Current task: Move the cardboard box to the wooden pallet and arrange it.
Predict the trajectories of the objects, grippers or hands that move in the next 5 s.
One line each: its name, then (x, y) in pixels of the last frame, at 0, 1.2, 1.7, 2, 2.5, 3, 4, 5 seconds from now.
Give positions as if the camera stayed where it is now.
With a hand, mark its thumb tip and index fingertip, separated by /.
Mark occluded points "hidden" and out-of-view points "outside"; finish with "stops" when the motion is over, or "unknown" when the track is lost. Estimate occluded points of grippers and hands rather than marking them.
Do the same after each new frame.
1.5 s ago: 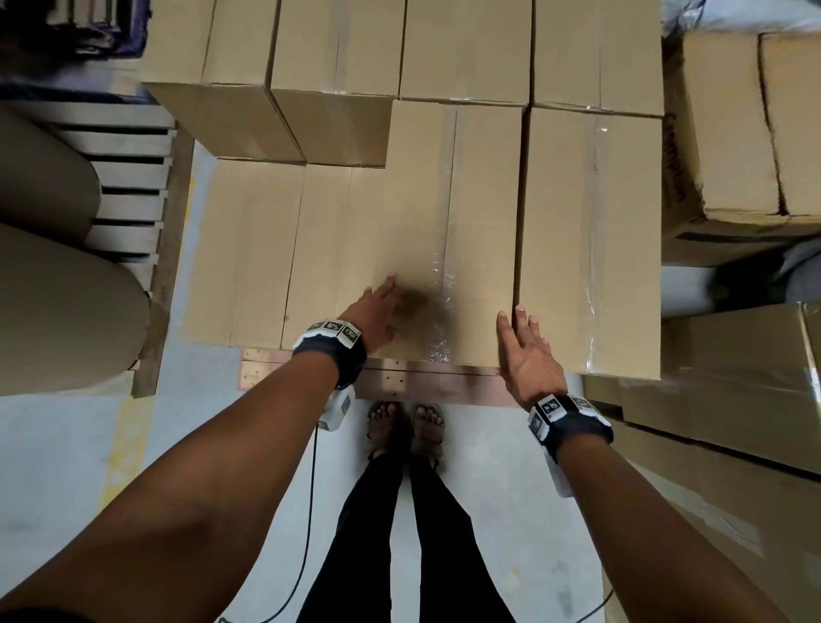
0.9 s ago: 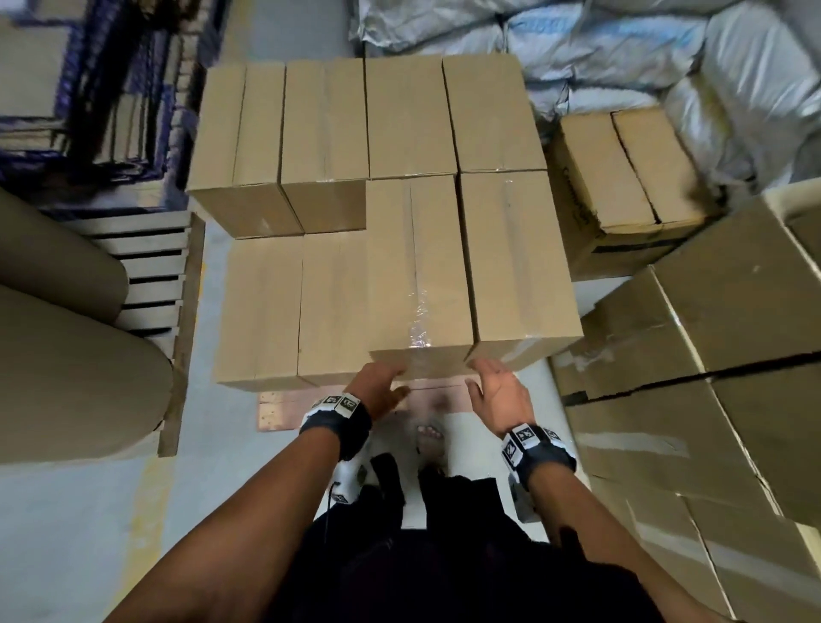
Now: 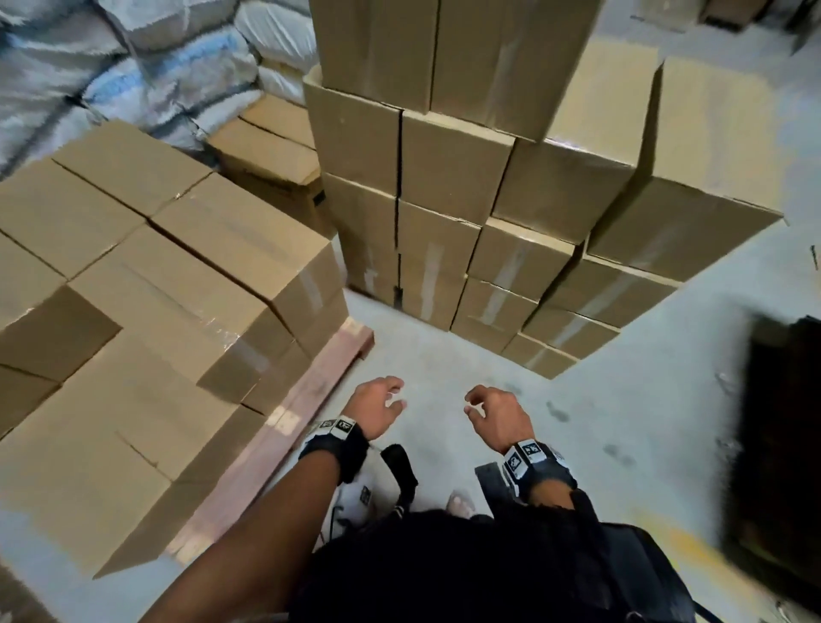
taped brown cardboard box: (507, 62) (507, 62) (510, 48) (491, 72) (488, 84) (494, 82) (520, 142) (366, 383)
left hand: (403, 401)/(401, 386) (513, 29)/outside outside outside outside outside (572, 21)/outside (405, 474)/(345, 421)
right hand: (466, 406)/(467, 400) outside outside outside outside outside (662, 26)/outside (485, 423)/(454, 353)

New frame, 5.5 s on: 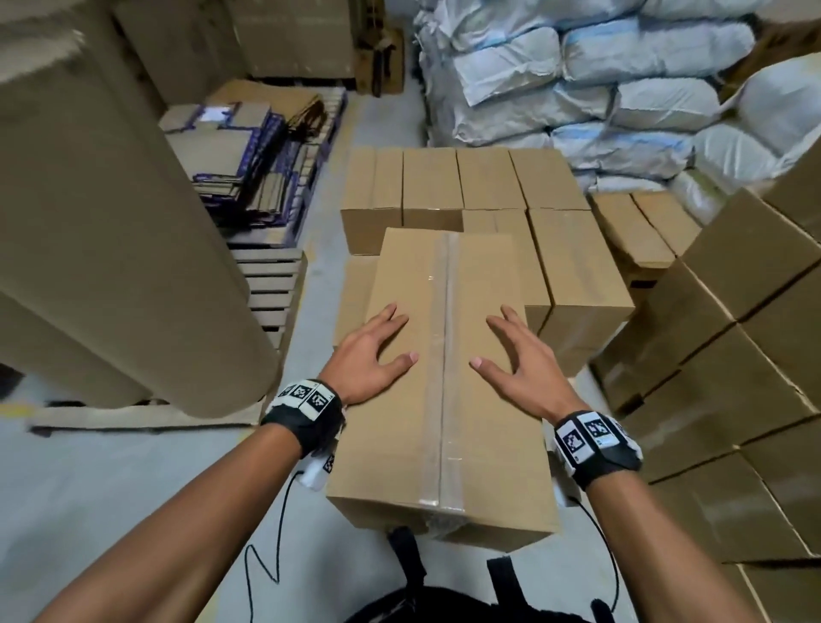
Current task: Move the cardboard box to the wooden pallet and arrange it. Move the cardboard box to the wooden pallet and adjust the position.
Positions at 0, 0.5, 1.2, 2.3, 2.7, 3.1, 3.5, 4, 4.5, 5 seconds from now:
taped brown cardboard box: (443, 379) (416, 301) (421, 269) (433, 266) (433, 264) (434, 265) (434, 264) (429, 273) stops
left hand: (414, 354)/(406, 312) (389, 270)/(381, 245) (404, 245)/(398, 228) (417, 281)/(404, 260) (419, 302)/(406, 272) (418, 300)/(408, 273) (416, 300)/(411, 286) (416, 320)/(414, 317) (440, 388)/(444, 385) (505, 499)/(513, 491)
right hand: (474, 358)/(490, 315) (433, 267)/(444, 239) (432, 239)/(442, 219) (441, 282)/(460, 263) (457, 311)/(469, 280) (458, 312)/(468, 282) (467, 310)/(467, 289) (477, 329)/(476, 322) (484, 416)/(491, 409) (542, 581)/(556, 575)

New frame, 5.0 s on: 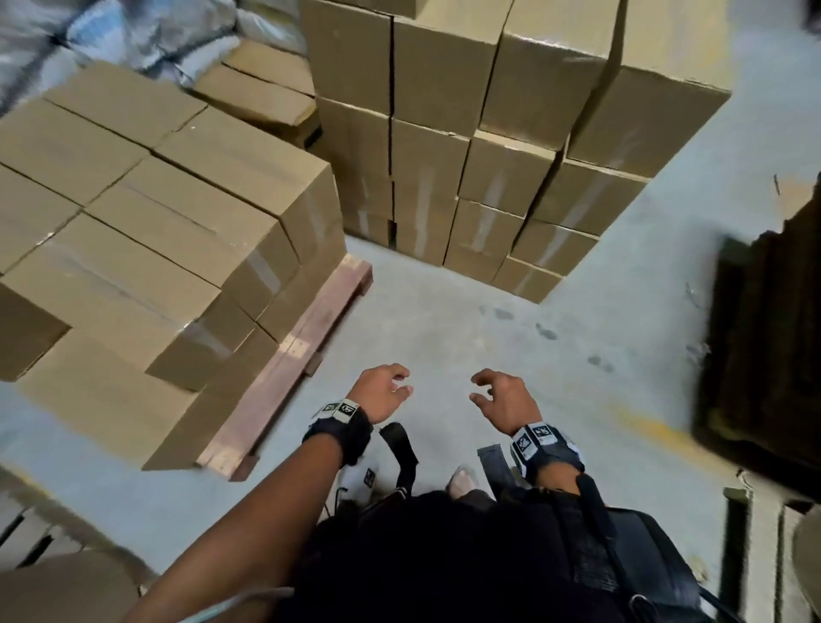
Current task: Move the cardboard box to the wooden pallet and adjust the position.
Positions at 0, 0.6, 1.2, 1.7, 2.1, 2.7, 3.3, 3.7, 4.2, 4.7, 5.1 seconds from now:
taped brown cardboard box: outside outside outside outside outside outside outside outside outside (251, 111) (200, 273)
left hand: (410, 387)/(407, 375) (496, 381)/(494, 367) (461, 212)/(461, 203) outside outside outside outside outside outside (218, 35)/outside (137, 241)/(86, 216)
right hand: (472, 395)/(473, 381) (547, 389)/(546, 375) (503, 212)/(502, 201) outside outside outside outside outside outside (274, 10)/outside (187, 200)/(154, 160)

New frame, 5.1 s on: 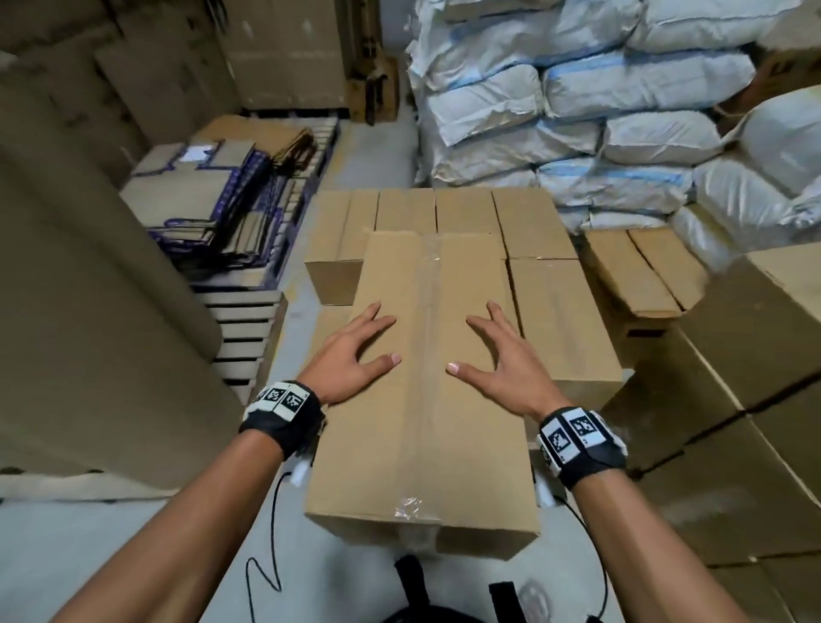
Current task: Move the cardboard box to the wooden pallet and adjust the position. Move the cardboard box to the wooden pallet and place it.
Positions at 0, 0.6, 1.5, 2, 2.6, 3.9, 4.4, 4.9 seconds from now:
taped brown cardboard box: (423, 385) (298, 379) (310, 342) (337, 343) (347, 341) (340, 330) (333, 336) (333, 336)
left hand: (398, 358)/(396, 316) (236, 344)/(237, 313) (261, 306)/(267, 289) (289, 323)/(292, 301) (295, 337)/(295, 319) (277, 369)/(283, 354) (259, 405)/(266, 395) (253, 487)/(267, 478)
right hand: (450, 368)/(468, 318) (275, 348)/(297, 308) (283, 305)/(304, 282) (308, 319)/(324, 295) (310, 362)/(339, 330) (358, 376)/(352, 361) (332, 410)/(334, 397) (325, 538)/(338, 523)

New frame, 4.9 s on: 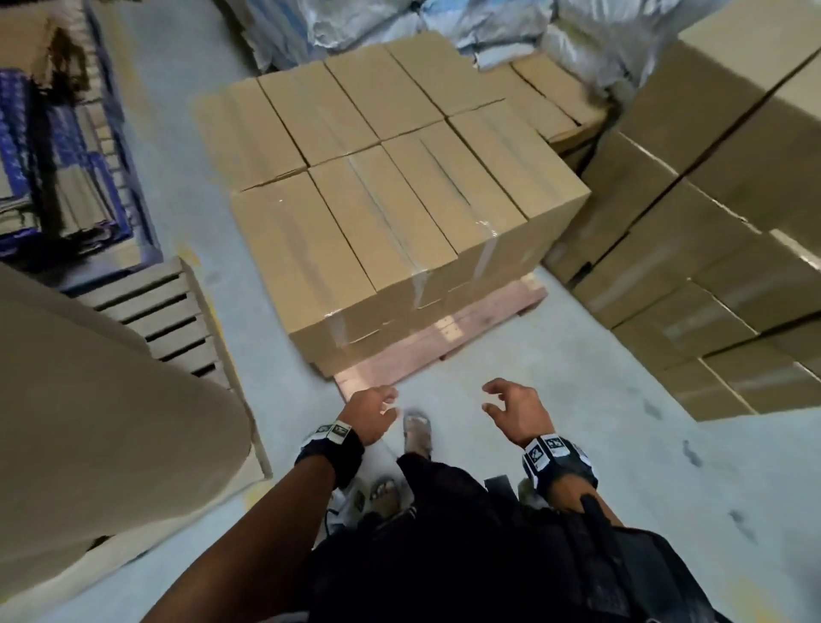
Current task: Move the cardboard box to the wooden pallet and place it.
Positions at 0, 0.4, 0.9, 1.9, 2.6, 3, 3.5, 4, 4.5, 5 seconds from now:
left hand: (396, 409)/(396, 398) (495, 451)/(496, 436) (660, 521)/(659, 505) outside outside outside outside outside outside outside
right hand: (485, 406)/(484, 391) (598, 510)/(602, 494) (749, 598)/(752, 583) outside outside outside outside outside outside outside

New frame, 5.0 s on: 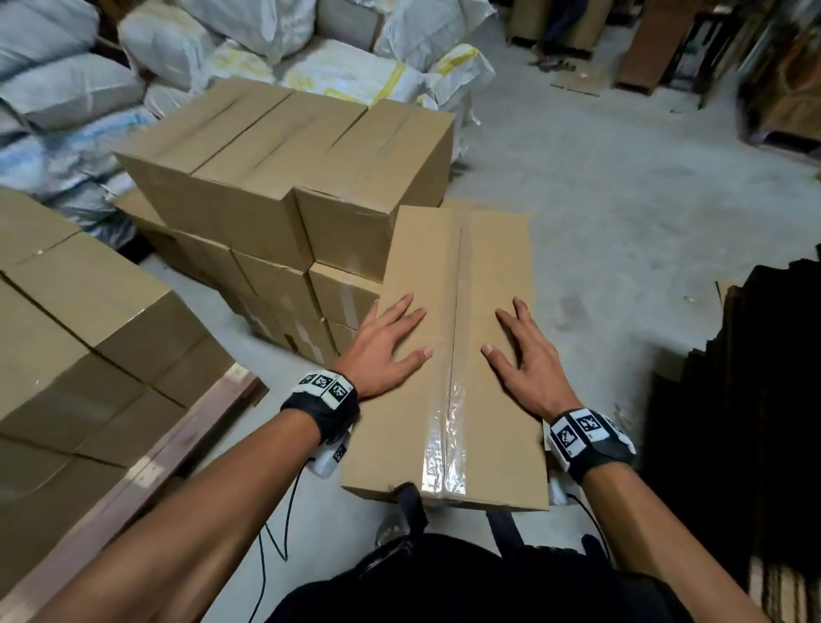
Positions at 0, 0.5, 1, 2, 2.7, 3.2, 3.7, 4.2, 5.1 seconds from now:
taped brown cardboard box: (453, 353) (370, 465) (167, 455) outside outside outside outside outside outside
left hand: (429, 347)/(422, 304) (341, 461)/(321, 410) (134, 465)/(98, 426) outside outside outside outside outside outside
right hand: (487, 347)/(498, 311) (404, 434)/(404, 386) (200, 413)/(194, 365) (21, 224)/(10, 202) outside outside outside outside outside

